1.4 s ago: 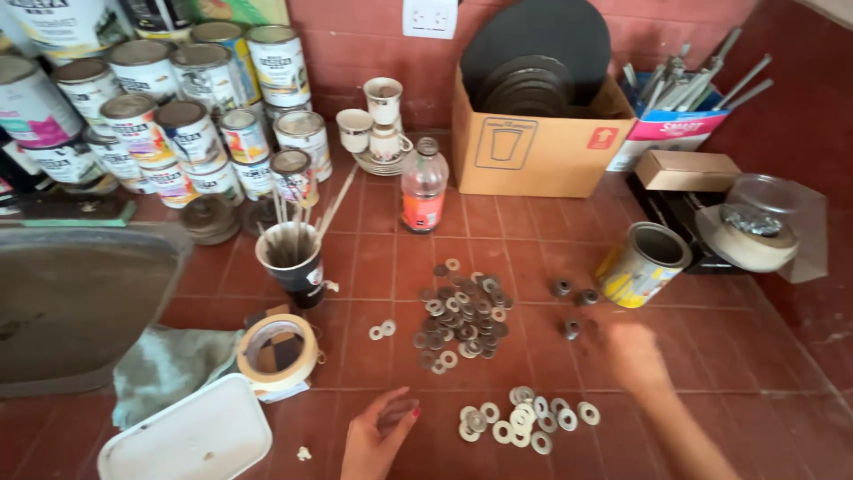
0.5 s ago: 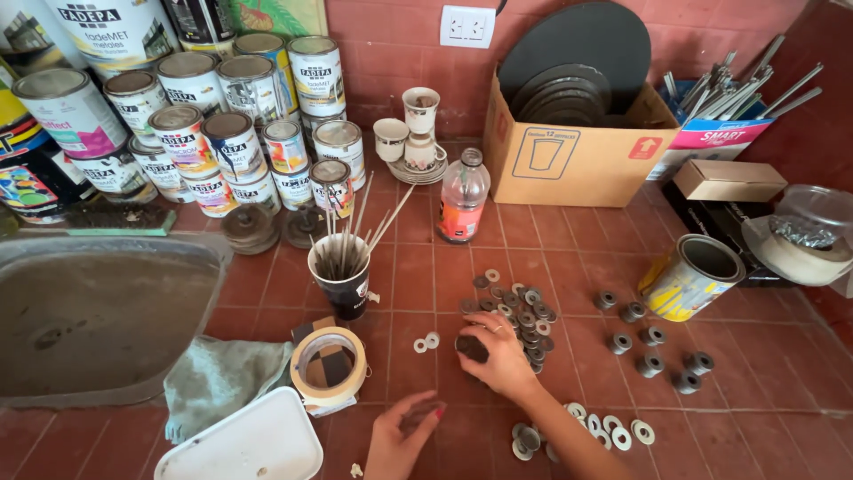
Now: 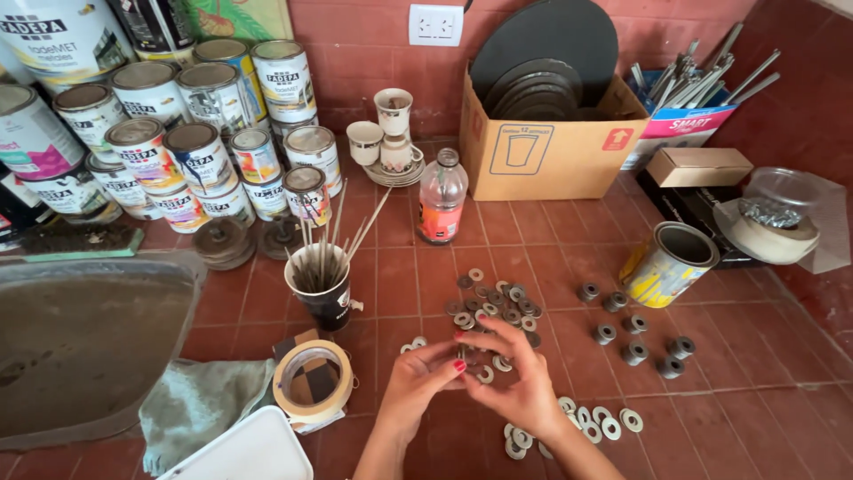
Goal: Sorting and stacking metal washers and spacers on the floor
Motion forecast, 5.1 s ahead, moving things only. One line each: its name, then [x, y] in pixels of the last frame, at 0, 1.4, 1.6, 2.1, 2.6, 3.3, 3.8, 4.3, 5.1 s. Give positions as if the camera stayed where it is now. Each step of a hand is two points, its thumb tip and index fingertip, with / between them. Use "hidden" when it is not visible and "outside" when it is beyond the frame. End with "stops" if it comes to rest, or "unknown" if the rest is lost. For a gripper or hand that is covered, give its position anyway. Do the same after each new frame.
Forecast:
stack of dark metal washers: [461, 357] [447, 369] [460, 369] [515, 369] [534, 343] [495, 335] [503, 335] [512, 344] [483, 340]
left hand: [466, 364]/[469, 340] [436, 369]/[464, 356] [452, 371]/[477, 354] [503, 366]/[525, 357] [536, 353]/[535, 328] [506, 351]/[494, 318] [508, 346]/[509, 325] [516, 357]/[511, 329] [494, 358]/[484, 322]
right hand: [462, 377]/[479, 321] [489, 359]/[497, 327] [527, 359]/[555, 336] [526, 392]/[548, 339] [538, 360]/[546, 306] [496, 354]/[503, 337] [536, 353]/[536, 319] [520, 364]/[515, 329] [470, 367]/[482, 346]

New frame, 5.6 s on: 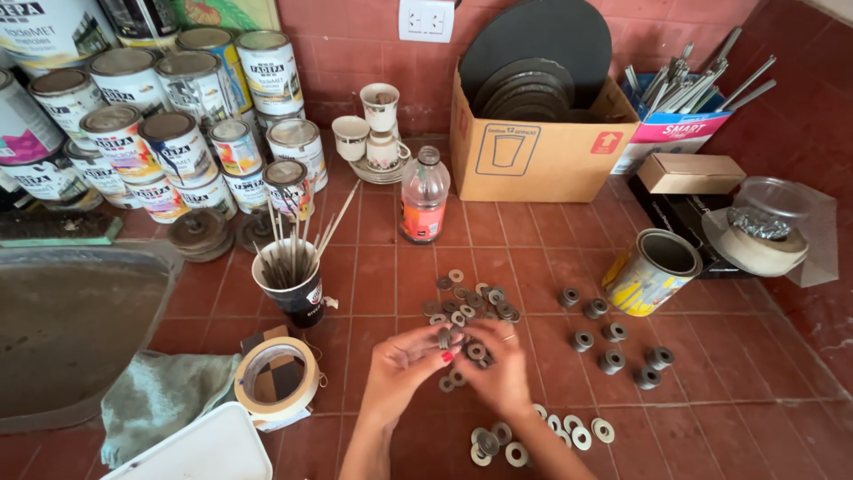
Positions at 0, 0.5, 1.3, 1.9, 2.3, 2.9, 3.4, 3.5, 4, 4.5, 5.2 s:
stack of dark metal washers: [444, 340] [468, 345] [475, 362] [435, 341] [434, 330] [468, 349] [473, 372] [473, 380] [449, 369] [434, 362] [448, 332]
left hand: [452, 355]/[452, 325] [464, 354]/[467, 330] [481, 384]/[478, 349] [445, 355]/[438, 325] [445, 346]/[436, 315] [473, 366]/[474, 334] [478, 392]/[477, 359] [477, 396]/[479, 364] [457, 389]/[455, 356] [445, 379]/[442, 350] [459, 349]/[457, 319]
right hand: [456, 353]/[461, 329] [475, 363]/[480, 332] [488, 385]/[471, 344] [446, 291]/[447, 272] [448, 286]/[450, 270] [478, 366]/[473, 332] [472, 395]/[466, 357] [470, 399]/[466, 368] [495, 345]/[487, 324] [471, 306]/[471, 290] [474, 312]/[506, 266]

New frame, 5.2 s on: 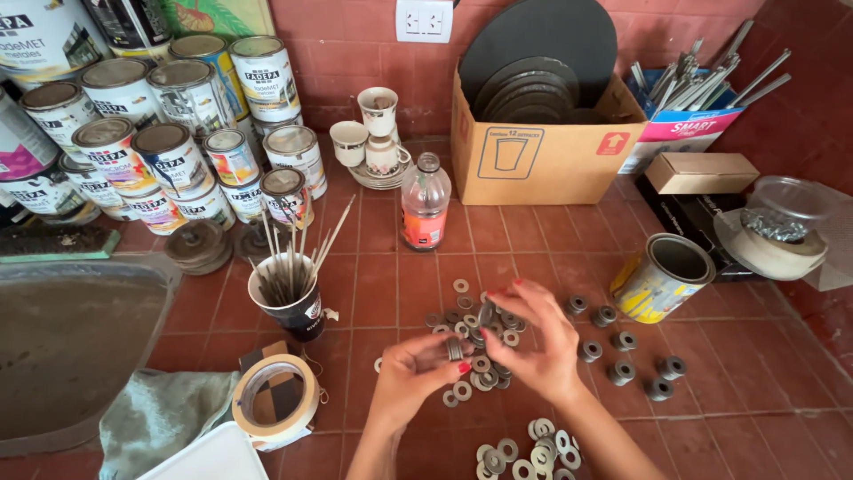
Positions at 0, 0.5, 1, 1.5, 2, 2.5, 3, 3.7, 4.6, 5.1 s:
stack of dark metal washers: [454, 349] [479, 361] [478, 358] [430, 339] [433, 342] [428, 338] [468, 348] [476, 364] [461, 363] [456, 365]
left hand: [466, 367]/[463, 336] [485, 385]/[486, 344] [486, 379]/[485, 343] [445, 358]/[436, 322] [447, 361]/[437, 328] [445, 354]/[433, 323] [474, 362]/[478, 335] [488, 386]/[491, 349] [470, 384]/[467, 352] [467, 384]/[464, 353]
right hand: [481, 330]/[514, 285] [489, 389]/[505, 318] [472, 379]/[463, 337] [441, 321]/[442, 305] [451, 322]/[463, 305] [462, 318]/[470, 297] [488, 370]/[497, 338] [492, 386]/[487, 352] [505, 366]/[491, 332] [504, 339]/[511, 316]

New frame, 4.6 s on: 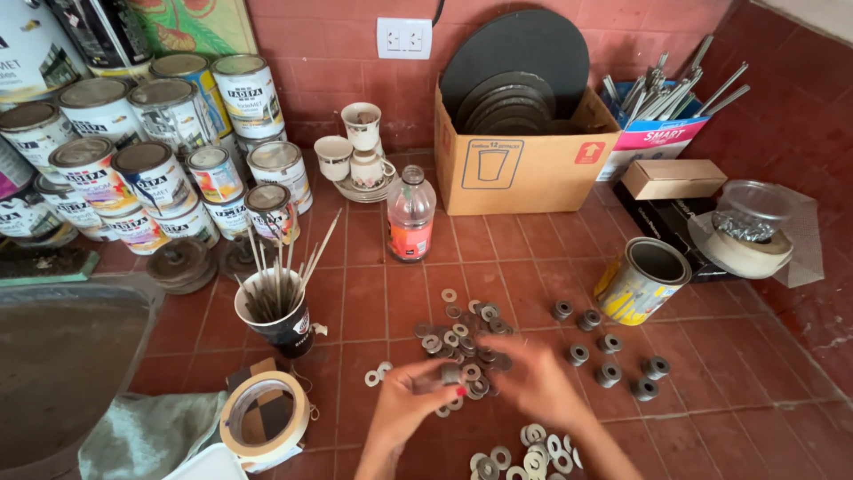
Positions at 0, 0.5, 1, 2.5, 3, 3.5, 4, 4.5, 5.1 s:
stack of dark metal washers: [450, 373] [446, 376] [448, 378] [463, 372] [457, 371] [450, 365] [446, 361] [441, 350] [444, 353]
left hand: [460, 394]/[457, 362] [457, 395]/[454, 363] [457, 396]/[454, 365] [471, 392]/[474, 357] [470, 392]/[466, 358] [462, 384]/[456, 352] [459, 377]/[456, 348] [445, 364]/[442, 340] [451, 364]/[448, 342]
right hand: [494, 375]/[480, 341] [493, 348]/[499, 325] [497, 328]/[502, 320] [479, 397]/[498, 323] [521, 287]/[519, 266] [475, 316]/[486, 299] [470, 311]/[468, 293] [459, 365]/[456, 319] [468, 369]/[455, 321]

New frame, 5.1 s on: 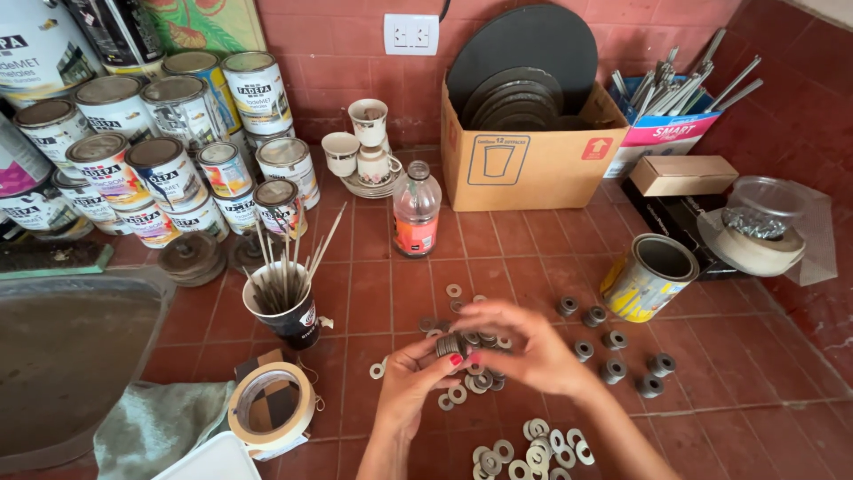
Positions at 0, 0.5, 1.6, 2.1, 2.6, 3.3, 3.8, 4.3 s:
stack of dark metal washers: [449, 345] [444, 348] [449, 351] [469, 374] [496, 411] [697, 360] [647, 343] [643, 340]
left hand: [456, 357]/[454, 334] [454, 359]/[452, 338] [461, 368]/[454, 337] [467, 377]/[475, 365] [479, 399]/[493, 398] [568, 459]/[577, 451] [552, 456]/[555, 441] [534, 470]/[533, 452]
right hand: [473, 360]/[461, 313] [493, 323]/[485, 312] [471, 369]/[469, 322] [482, 394]/[467, 356] [501, 435]/[490, 427] [686, 374]/[668, 362] [643, 353]/[630, 331] [642, 352]/[629, 333]

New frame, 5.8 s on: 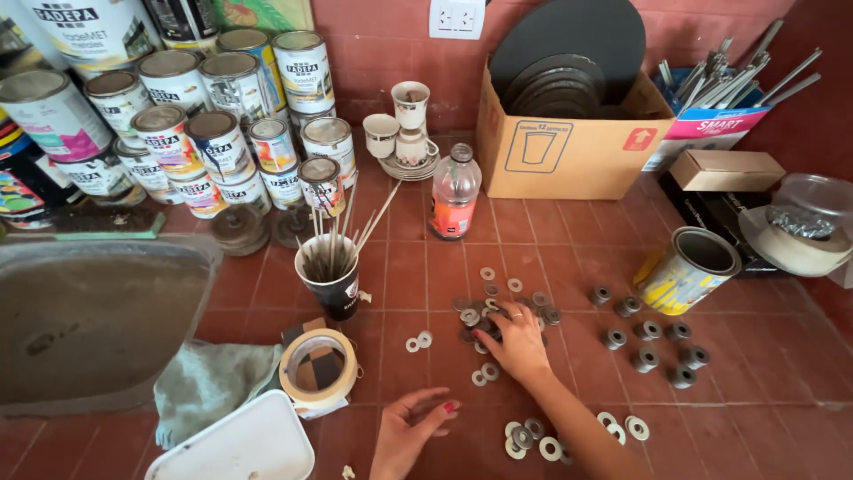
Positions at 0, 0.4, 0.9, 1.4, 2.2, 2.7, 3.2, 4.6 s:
small stack of metal washers: [485, 327] [493, 333] [494, 365] [469, 349] [466, 354] [465, 354] [484, 360] [483, 355]
left hand: [449, 406]/[449, 390] [447, 368]/[460, 361] [491, 370]/[502, 354] [462, 353]/[460, 335] [471, 368]/[460, 333] [472, 366]/[466, 339] [483, 371]/[481, 346] [492, 371]/[485, 342]
right hand: [476, 332]/[489, 314] [490, 347]/[498, 319] [501, 381]/[497, 343] [502, 350]/[498, 339] [533, 306]/[529, 295] [485, 344]/[486, 322] [498, 381]/[498, 345] [500, 334]/[502, 309]

